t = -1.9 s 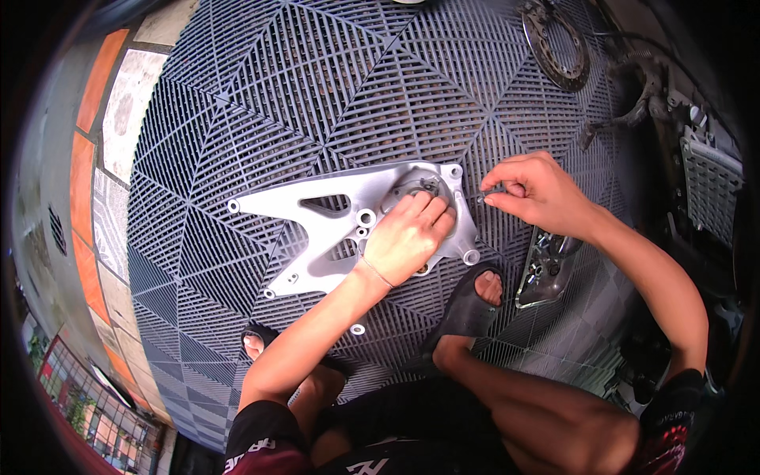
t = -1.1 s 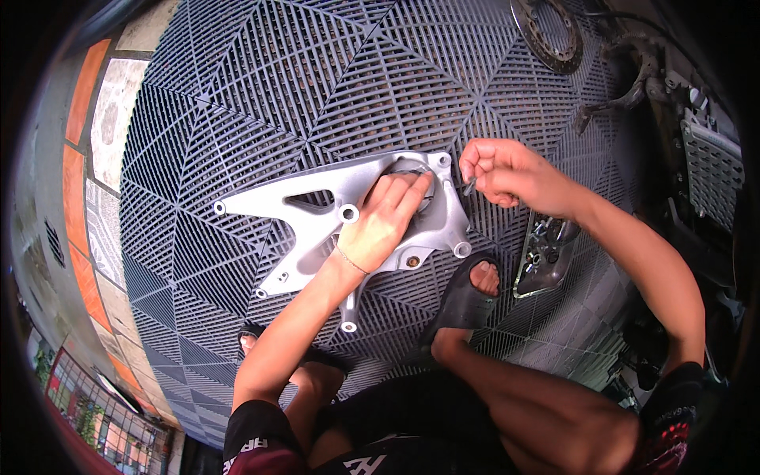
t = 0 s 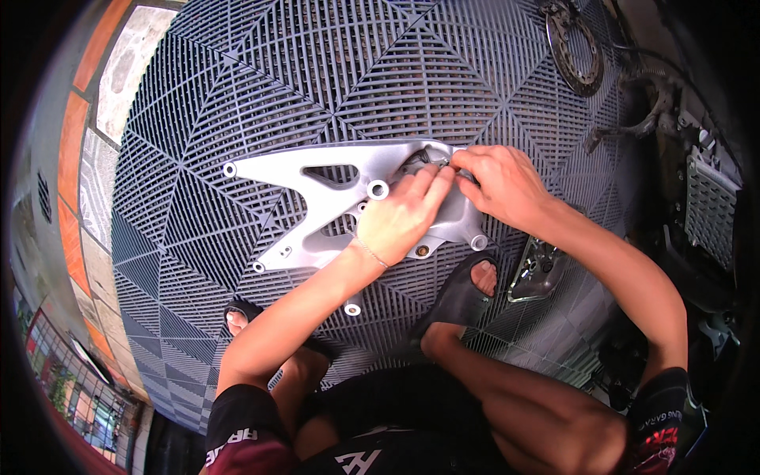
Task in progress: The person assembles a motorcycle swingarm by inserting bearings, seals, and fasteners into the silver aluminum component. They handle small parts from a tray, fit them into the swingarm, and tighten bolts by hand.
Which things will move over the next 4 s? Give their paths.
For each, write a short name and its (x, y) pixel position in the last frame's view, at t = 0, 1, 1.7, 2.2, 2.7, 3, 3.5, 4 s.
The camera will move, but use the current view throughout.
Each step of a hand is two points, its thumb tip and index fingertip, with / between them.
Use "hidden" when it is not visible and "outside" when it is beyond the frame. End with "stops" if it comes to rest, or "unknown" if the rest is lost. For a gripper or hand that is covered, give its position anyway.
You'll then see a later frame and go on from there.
black wire cable guide bracket: (458, 171) hidden hidden (450, 163) (438, 164) stops
left hand: (428, 201)/(445, 167) (441, 149)/(440, 117) (462, 133)/(466, 119) (441, 159)/(445, 149) (429, 158)/(434, 148) (432, 157)/(436, 144) (430, 158)/(432, 147) (436, 161)/(437, 151)
right hand: (462, 182)/(461, 168) (464, 152)/(455, 126) (491, 141)/(488, 131) (477, 163)/(480, 138) (445, 174)/(458, 140) (446, 173)/(456, 139) (450, 175)/(457, 138) (450, 178)/(461, 136)

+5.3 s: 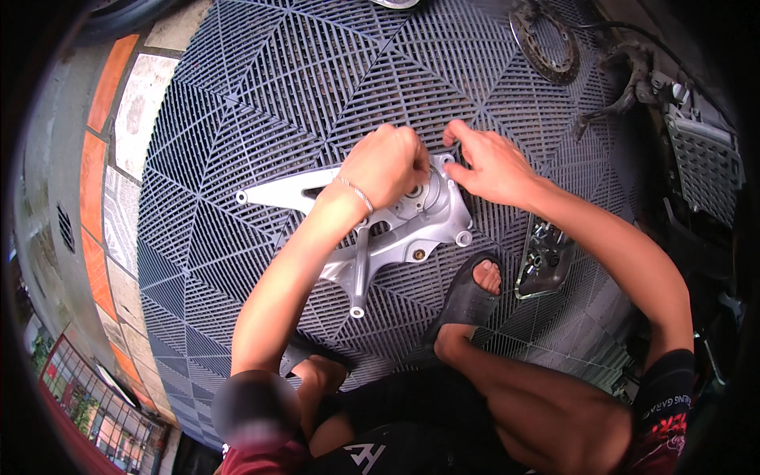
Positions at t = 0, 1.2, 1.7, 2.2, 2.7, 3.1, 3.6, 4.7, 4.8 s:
left hand: (415, 175)/(419, 169) (430, 236)/(421, 198) (432, 242)/(421, 197) (442, 241)/(428, 182) (441, 242)/(427, 183) (440, 242)/(429, 187) (441, 243)/(430, 187) (442, 245)/(428, 200) (443, 246)/(431, 203)
right hand: (447, 169)/(456, 143) (449, 177)/(462, 175) (444, 179)/(456, 177) (445, 185)/(454, 175) (446, 183)/(461, 178) (447, 181)/(470, 181) (455, 179)/(472, 182) (449, 183)/(468, 185) (448, 183)/(468, 185)

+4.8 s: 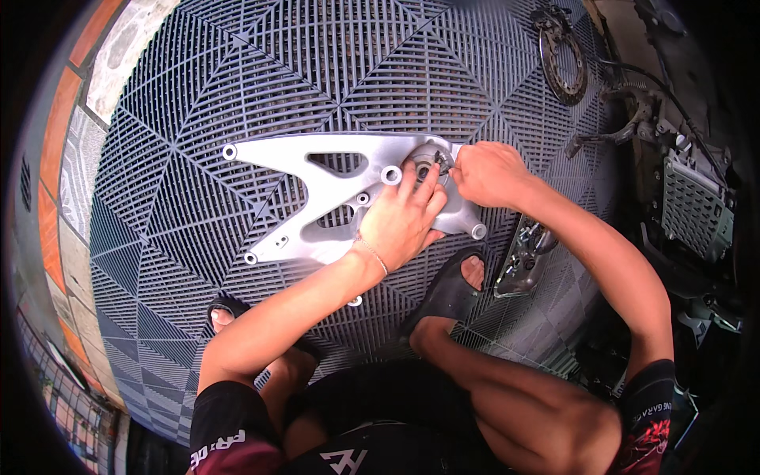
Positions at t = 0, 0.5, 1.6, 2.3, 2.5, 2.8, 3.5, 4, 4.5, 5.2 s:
left hand: (438, 233)/(434, 187) (435, 213)/(433, 169) (446, 172)/(439, 167) (427, 168)/(433, 153) (419, 172)/(428, 165) (428, 157)/(432, 154) (430, 146)/(433, 146) (430, 142)/(432, 140) (420, 228)/(431, 214) (390, 204)/(407, 188)
right hand: (454, 170)/(471, 176) (467, 171)/(482, 175) (459, 171)/(455, 161) (452, 156)/(447, 151) (448, 158)/(445, 153) (455, 153)/(459, 139) (444, 151)/(461, 134) (443, 157)/(456, 138) stops

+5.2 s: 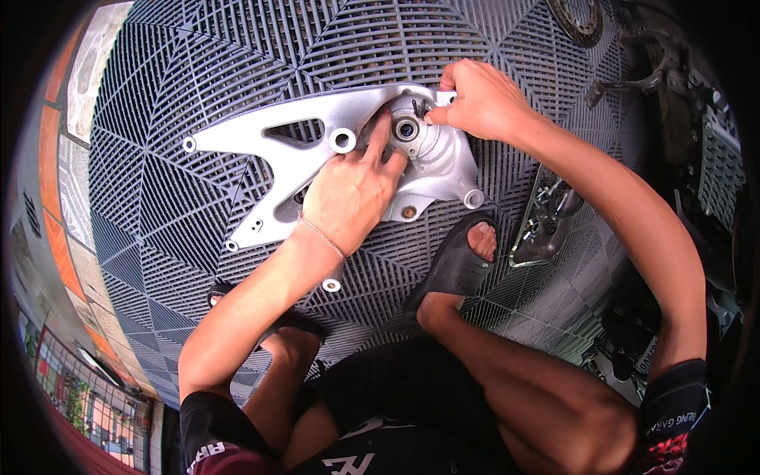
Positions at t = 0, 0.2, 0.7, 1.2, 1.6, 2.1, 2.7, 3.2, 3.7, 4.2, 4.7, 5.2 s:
triangular metal bearing housing: (406, 131) (406, 129) (405, 129) (413, 131) (413, 129) (500, 155) (570, 215) (585, 225) (582, 221) (570, 206) (593, 189) (592, 194)
black wire cable guide bracket: (422, 109) (421, 108) (409, 97) (409, 99) (475, 70) (607, 141) (665, 232) (657, 252) (644, 226) (649, 210) (662, 149) (635, 165)
left hand: (374, 174)/(392, 153) (375, 175)/(394, 153) (381, 165)/(386, 152) (400, 148)/(395, 134) (402, 151)/(400, 124) (486, 141)/(489, 121) (585, 188)/(577, 159) (598, 201)/(597, 163) (601, 208)/(592, 159) (575, 183)/(575, 148) (564, 203)/(568, 161) (573, 222)/(560, 179)
right hand: (434, 117)/(453, 91) (435, 120)/(451, 91) (437, 104)/(430, 75) (425, 113)/(426, 99) (485, 89)/(485, 72) (609, 159)/(619, 137) (650, 229)/(678, 224) (649, 253)/(676, 241) (634, 221)/(665, 217) (636, 208)/(662, 198) (629, 162)/(643, 164) (606, 166)/(627, 193)

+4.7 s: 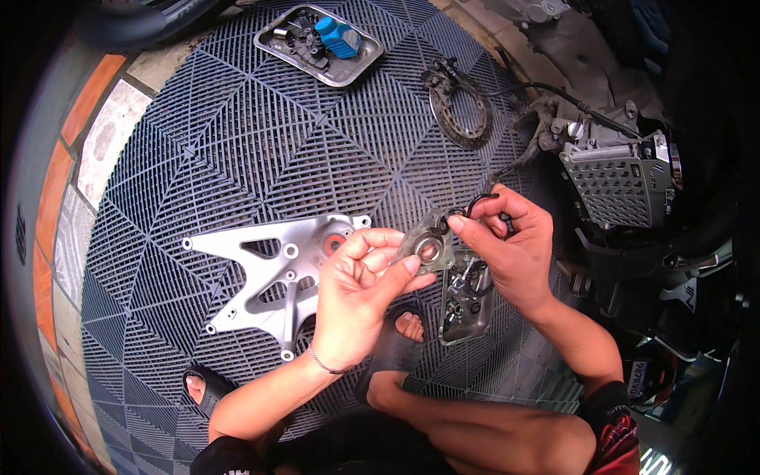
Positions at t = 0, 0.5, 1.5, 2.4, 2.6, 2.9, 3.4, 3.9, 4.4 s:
triangular metal bearing housing: (427, 249) (434, 253) (418, 262) (418, 253) (419, 251) (423, 264) (415, 301) (414, 300) (414, 291)
black wire cable guide bracket: (471, 207) (456, 225) (443, 237) (478, 199) (476, 199) (485, 197) (475, 201) (440, 231) (439, 229)
left hand: (410, 262)/(408, 239) (430, 275)/(411, 252) (406, 255)/(403, 235) (393, 255)/(402, 227) (405, 262)/(409, 226) (396, 289)/(407, 270) (383, 316)/(398, 310) (381, 312)/(385, 322) (381, 298)/(373, 301)
right hand: (452, 226)/(465, 222) (437, 234)/(461, 245) (427, 244)/(451, 247) (455, 209)/(477, 217) (455, 210)/(474, 214) (463, 205)/(482, 212) (454, 210)/(472, 219) (419, 246)/(438, 255) (417, 248)/(436, 251)

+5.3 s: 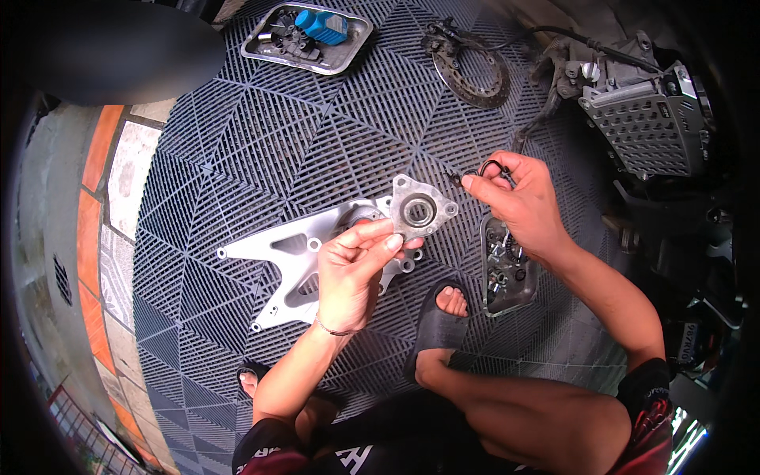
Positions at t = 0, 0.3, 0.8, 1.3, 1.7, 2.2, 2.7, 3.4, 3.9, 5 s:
triangular metal bearing housing: (418, 211) (417, 214) (440, 231) (439, 233) (443, 236) (445, 238) (439, 232) (446, 239) (438, 239) (404, 274)
black wire cable guide bracket: (482, 170) (480, 172) (460, 184) (465, 185) (475, 189) (481, 189) (488, 204) (469, 212) (457, 211) (442, 272)
left hand: (394, 242)/(396, 223) (390, 244)/(393, 223) (415, 258)/(425, 237) (410, 253)/(424, 237) (412, 254)/(419, 231) (412, 254)/(418, 233) (411, 253)/(415, 231) (418, 257)/(422, 238) (411, 253)/(416, 237) (409, 245)/(419, 262)
right hand: (466, 180)/(482, 191) (463, 182)/(481, 193) (443, 192)/(453, 202) (447, 195)/(459, 204) (453, 205)/(473, 212) (462, 206)/(477, 211) (470, 213)/(487, 213) (459, 217)/(481, 218) (449, 219)/(471, 217) (446, 287)/(458, 264)

